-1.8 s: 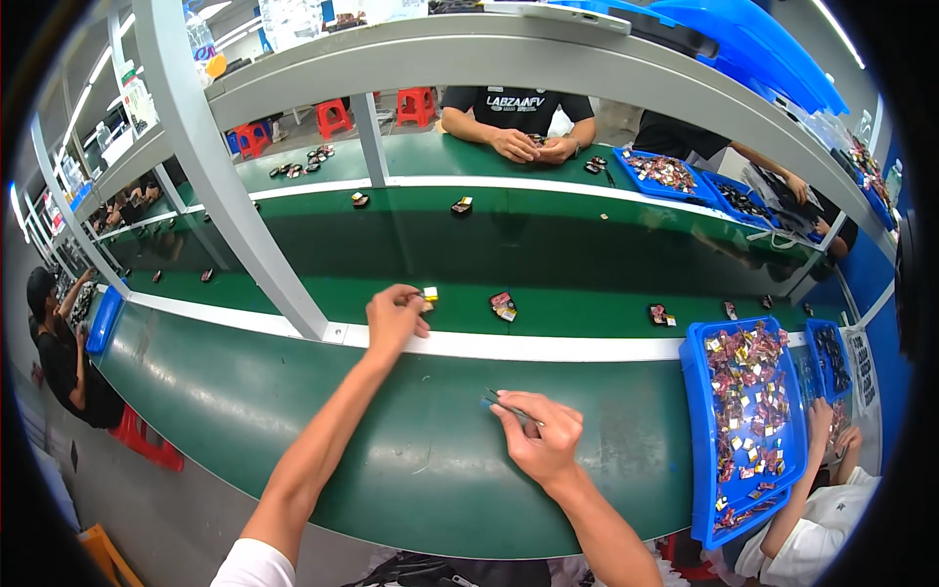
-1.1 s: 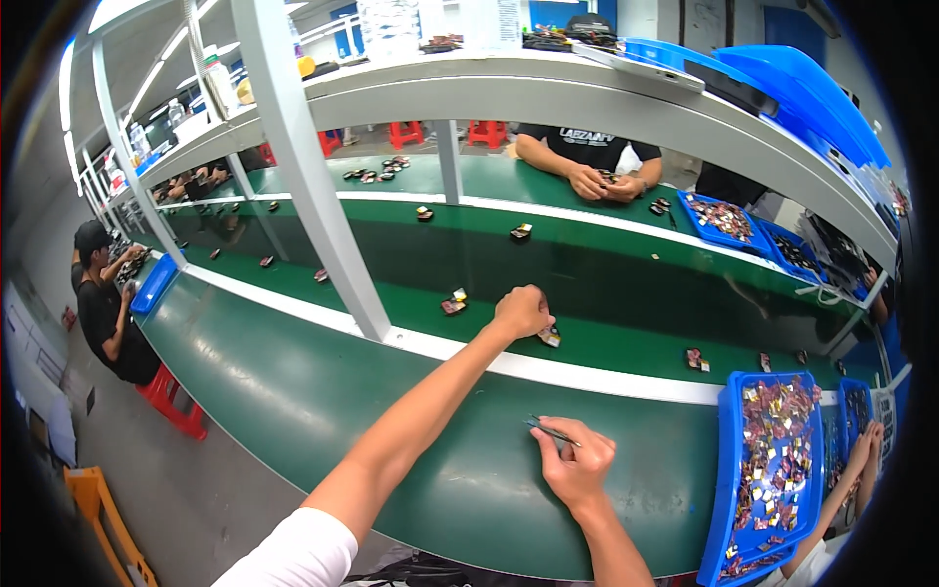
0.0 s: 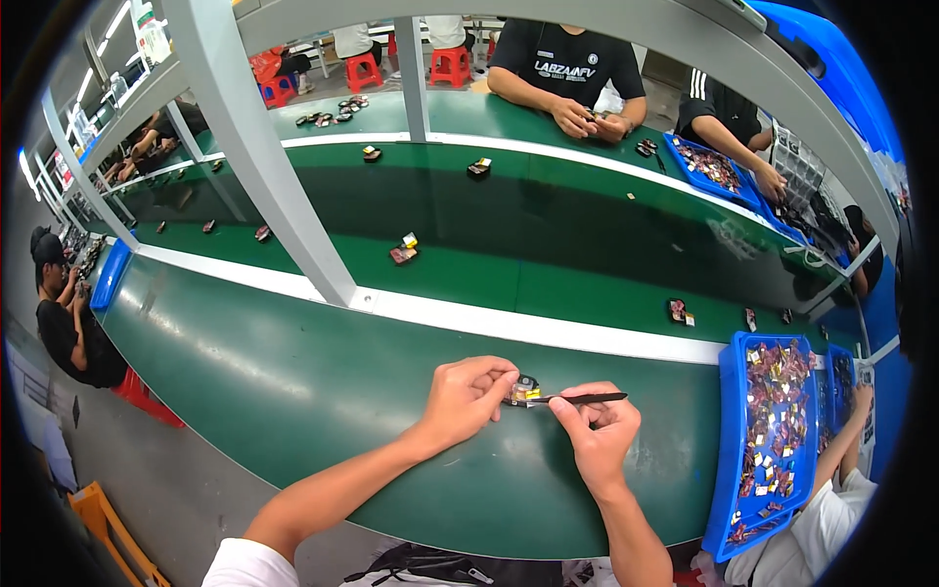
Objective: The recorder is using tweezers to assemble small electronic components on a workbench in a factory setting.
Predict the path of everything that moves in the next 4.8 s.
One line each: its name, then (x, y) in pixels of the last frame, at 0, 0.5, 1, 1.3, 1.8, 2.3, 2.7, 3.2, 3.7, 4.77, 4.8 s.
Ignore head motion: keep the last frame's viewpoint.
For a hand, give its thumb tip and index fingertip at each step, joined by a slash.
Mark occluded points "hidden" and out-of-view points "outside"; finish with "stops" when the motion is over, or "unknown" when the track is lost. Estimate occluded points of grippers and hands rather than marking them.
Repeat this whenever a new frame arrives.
black tweezers: (575, 399) (568, 403) (572, 397) (573, 397) (579, 405) (576, 414) (575, 415) (569, 416) (567, 420) stops
small black electronic module with battery: (524, 390) (524, 393) (524, 393) (526, 394) (530, 392) (532, 387) (531, 385) (528, 393) (534, 395) (542, 397) (543, 395)
right hand: (555, 401)/(566, 394) (547, 404)/(559, 397) (552, 401)/(560, 394) (552, 403)/(560, 395) (554, 405)/(563, 399) (549, 407)/(559, 403) (549, 409)/(559, 404) (545, 412)/(557, 405) (542, 417)/(551, 410) stops

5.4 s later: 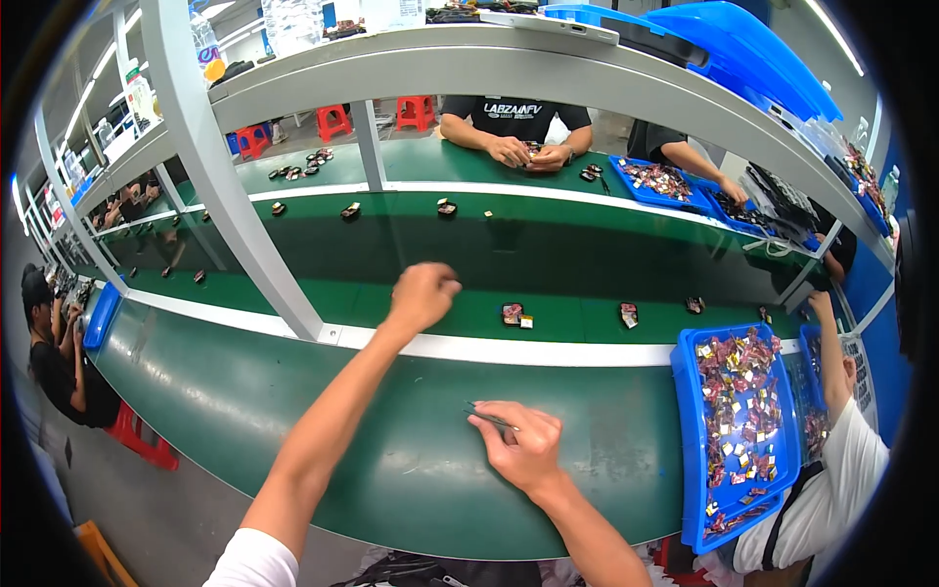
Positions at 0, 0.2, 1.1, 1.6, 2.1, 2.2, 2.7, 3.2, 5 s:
black tweezers: (494, 420) (496, 418) (526, 403) (523, 409) (522, 407) (522, 407) (522, 408) (526, 406) (511, 430)
small black electronic module with battery: (399, 314) (385, 291) stops
small black electronic module with battery: (515, 316) (512, 316) (458, 389) (442, 388) (451, 390) stops
left hand: (458, 283)/(450, 276) (509, 299)/(506, 289) (456, 387)/(459, 381) (458, 397)/(461, 391) (462, 401)/(467, 393) stops
right hand: (481, 415)/(487, 413) (484, 415)/(489, 413) (503, 408)/(512, 402) (500, 415)/(508, 409) (500, 414)/(507, 408) (500, 414)/(507, 407) (499, 415)/(505, 407) (503, 413)/(509, 406) (487, 429)/(495, 421)

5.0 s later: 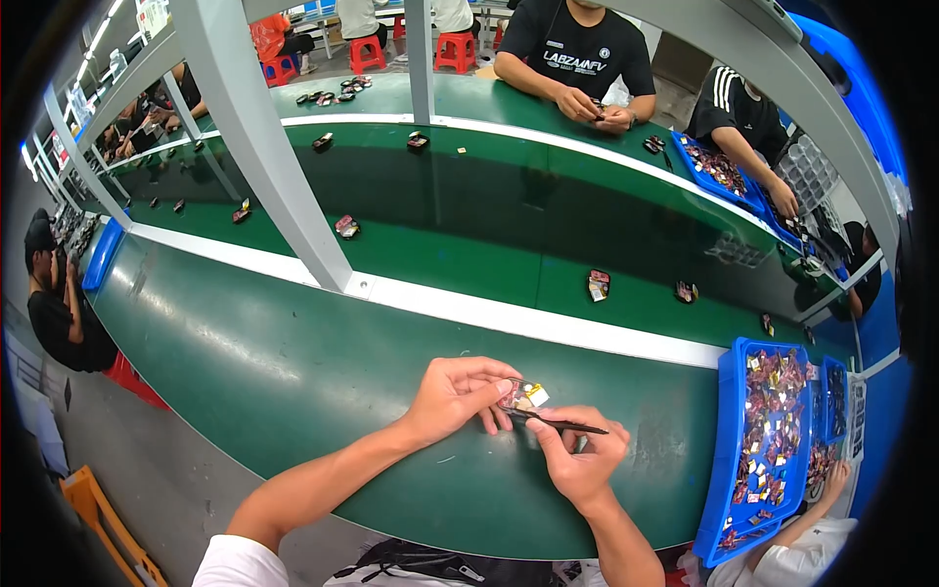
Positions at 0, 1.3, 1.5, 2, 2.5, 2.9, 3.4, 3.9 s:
black tweezers: (562, 424) (545, 420) (558, 414) (552, 414) (541, 411) (559, 408) (560, 408) (561, 399)
small black electronic module with battery: (522, 398) (525, 378) (470, 257) (414, 240) stops
small black electronic module with battery: (599, 285) (599, 285) (599, 285) (568, 286) (542, 329) (510, 401) (505, 395) (509, 392)
left hand: (505, 385)/(519, 378) (506, 355)/(506, 348) (455, 252)/(449, 246) (545, 250)/(553, 245) (500, 285)/(495, 282) (493, 368)/(499, 363) (500, 378)/(506, 370) (501, 382)/(507, 370)
right hand: (534, 418)/(546, 412) (535, 409)/(539, 411) (538, 402)/(548, 401) (540, 406)/(548, 405) (527, 405)/(536, 404) (534, 404)/(544, 399) (536, 406)/(546, 400) (540, 403)/(548, 393)

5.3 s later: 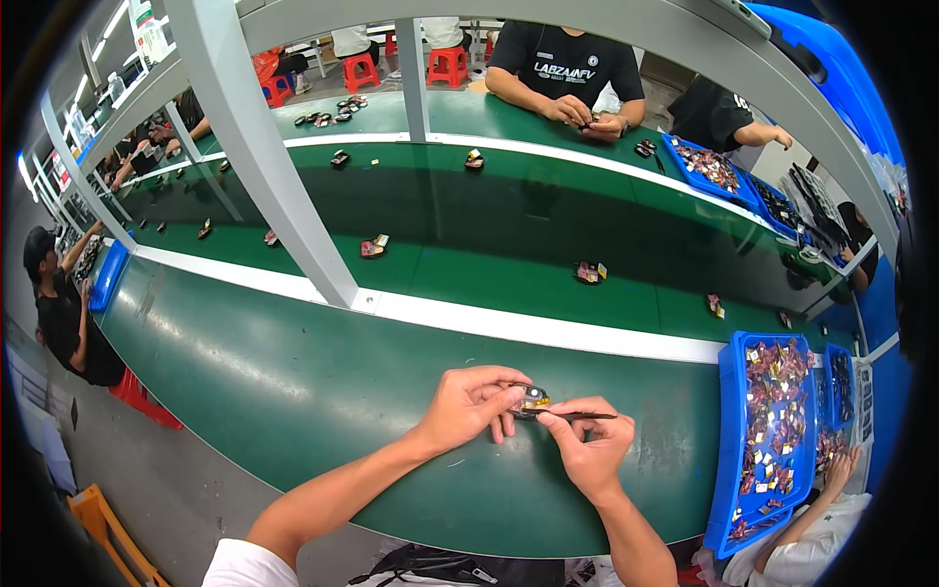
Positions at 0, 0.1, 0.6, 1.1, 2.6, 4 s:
black tweezers: (574, 415) (574, 417) (570, 419) (569, 417) (546, 437) (563, 404)
small black electronic module with battery: (531, 401) (532, 401) (528, 404) hidden (528, 405) (397, 243)
small black electronic module with battery: (591, 273) (591, 273) (591, 273) (591, 273) (591, 273) (505, 263)
right hand: (544, 411)/(554, 405) (544, 412)/(554, 405) (539, 415)/(550, 409) (540, 415)/(553, 407) (531, 427)/(529, 429) (544, 403)/(554, 398)

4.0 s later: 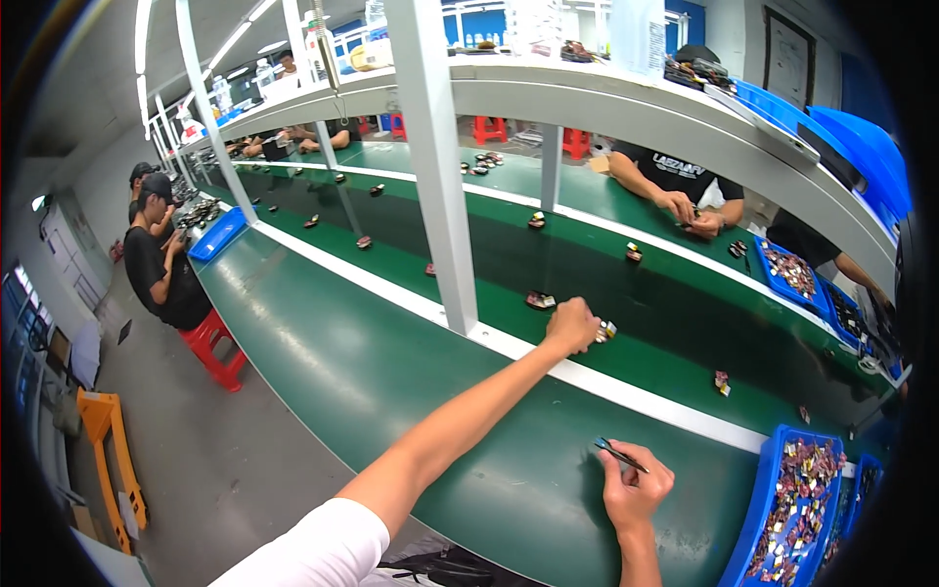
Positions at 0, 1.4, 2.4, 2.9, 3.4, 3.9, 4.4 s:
black tweezers: (622, 456) (629, 459) (636, 455) (641, 457) (642, 469) stops
small black electronic module with battery: (603, 330) (601, 425) (612, 425) (619, 427) (629, 430) (635, 433) (642, 432)
left hand: (596, 321)/(587, 325) (584, 435)/(587, 428) (591, 438)/(596, 430) (595, 436)/(601, 430) (602, 434)/(609, 434) (608, 439)/(614, 436) (612, 436)/(617, 436)
right hand: (606, 453)/(616, 449) (610, 456)/(619, 453) (620, 453)/(627, 449) (621, 458)/(629, 453) (621, 459)/(629, 459) (625, 461)/(635, 458) (630, 461)/(640, 456)

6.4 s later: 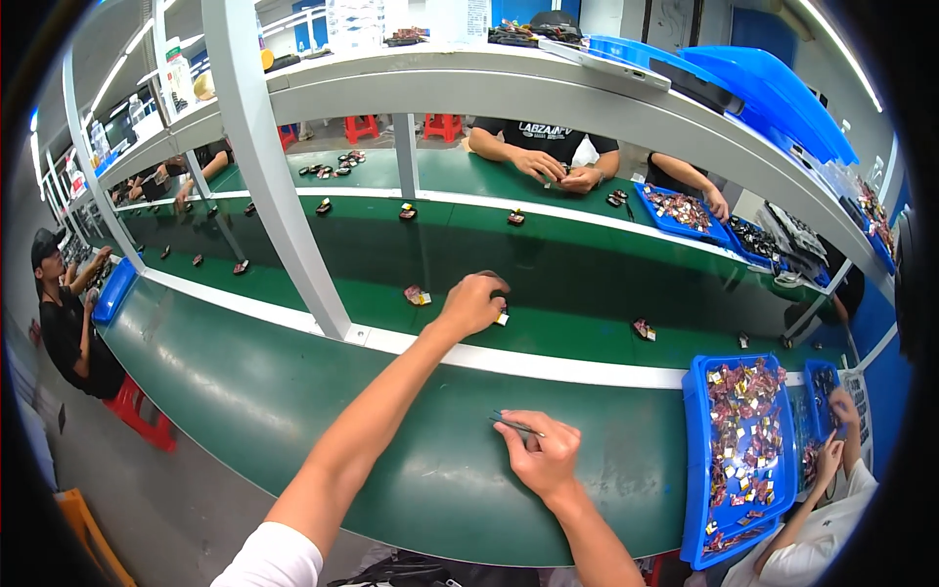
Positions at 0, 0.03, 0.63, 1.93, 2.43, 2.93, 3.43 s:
black tweezers: (518, 426) (517, 424) (516, 426) (535, 419) (536, 420) (540, 417) (543, 419)
small black electronic module with battery: (499, 311) (497, 311) (464, 326) (477, 402) (482, 402) stops
left hand: (496, 299)/(497, 291) (498, 301)/(499, 294) (451, 311)/(445, 313) (478, 408)/(480, 402) (481, 411)/(484, 404) stops

